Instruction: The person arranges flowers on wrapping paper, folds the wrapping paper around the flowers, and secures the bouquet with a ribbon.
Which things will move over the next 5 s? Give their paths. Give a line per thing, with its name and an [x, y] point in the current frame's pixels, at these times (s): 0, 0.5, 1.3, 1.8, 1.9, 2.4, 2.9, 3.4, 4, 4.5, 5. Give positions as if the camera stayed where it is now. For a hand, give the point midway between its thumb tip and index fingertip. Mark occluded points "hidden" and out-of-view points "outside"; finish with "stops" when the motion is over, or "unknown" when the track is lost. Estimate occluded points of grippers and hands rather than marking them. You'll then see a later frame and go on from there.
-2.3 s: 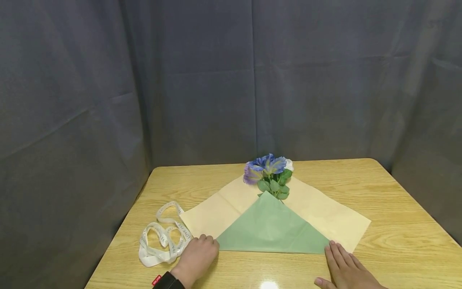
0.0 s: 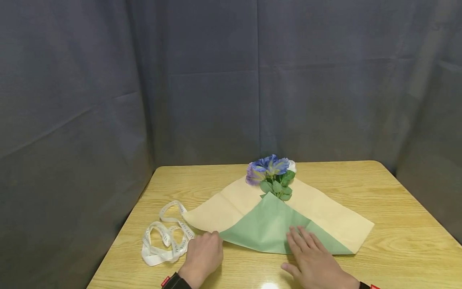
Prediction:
green and cream wrapping paper: [275, 222] [275, 222] [291, 218] [293, 214] [293, 213] [295, 214] stops
left hand: [220, 239] [221, 241] [264, 204] [293, 213] [294, 215] [301, 233] [292, 232] [287, 229] [277, 221] [276, 224] unknown
right hand: [282, 243] [269, 252] [269, 249] [282, 241] [288, 240] [305, 249] [305, 250] [305, 250] [305, 250] [305, 243] [290, 238]

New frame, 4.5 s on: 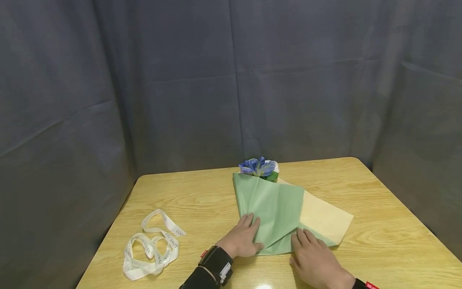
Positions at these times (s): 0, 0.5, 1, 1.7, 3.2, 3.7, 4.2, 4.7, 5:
right hand: [288, 242] [274, 238] [274, 247] [274, 247] [274, 246] [275, 248] stops

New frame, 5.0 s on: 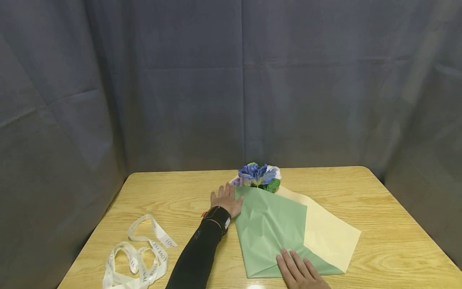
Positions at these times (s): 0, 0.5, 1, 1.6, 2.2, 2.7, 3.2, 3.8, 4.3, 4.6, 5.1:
green and cream wrapping paper: [284, 229] [284, 228] [284, 229] [285, 229] [286, 230] [284, 230] [284, 229] [279, 228] [272, 226] stops
left hand: [238, 188] [238, 194] [243, 216] [254, 249] [257, 252] unknown
right hand: [272, 271] [273, 265] [275, 266] [276, 266] [283, 264] [317, 280] [318, 257] [308, 225] [300, 214] [305, 217] [288, 220]

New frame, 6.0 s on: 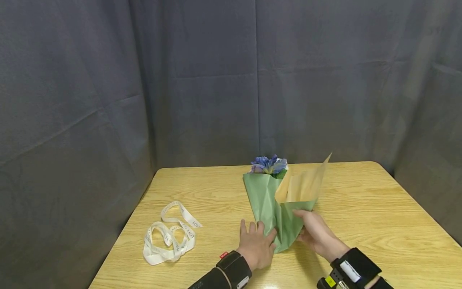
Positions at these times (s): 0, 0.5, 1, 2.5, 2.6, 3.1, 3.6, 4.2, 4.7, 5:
green and cream wrapping paper: [279, 208] [282, 210] [281, 210] [269, 205] [269, 205] [267, 203] [260, 205] [255, 206] stops
left hand: [275, 232] [277, 231] [277, 231] [277, 230] [278, 233] [262, 235] [249, 233] [243, 234] [251, 219] [251, 220]
right hand: [290, 206] [299, 225] [294, 227] [277, 215] [277, 215] [270, 215] [258, 224] [256, 229] [258, 228] [263, 222]

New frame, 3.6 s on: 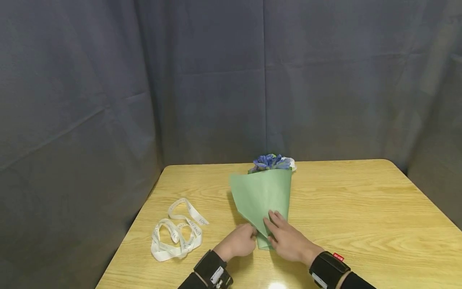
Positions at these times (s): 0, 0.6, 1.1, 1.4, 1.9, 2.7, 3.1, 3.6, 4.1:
left hand: [256, 232] [250, 233] [258, 218] [258, 218] [264, 216] [264, 219] unknown
right hand: [265, 222] [263, 228] [265, 227] [271, 221] [271, 223] [273, 218] [275, 216] [273, 210] [274, 204]

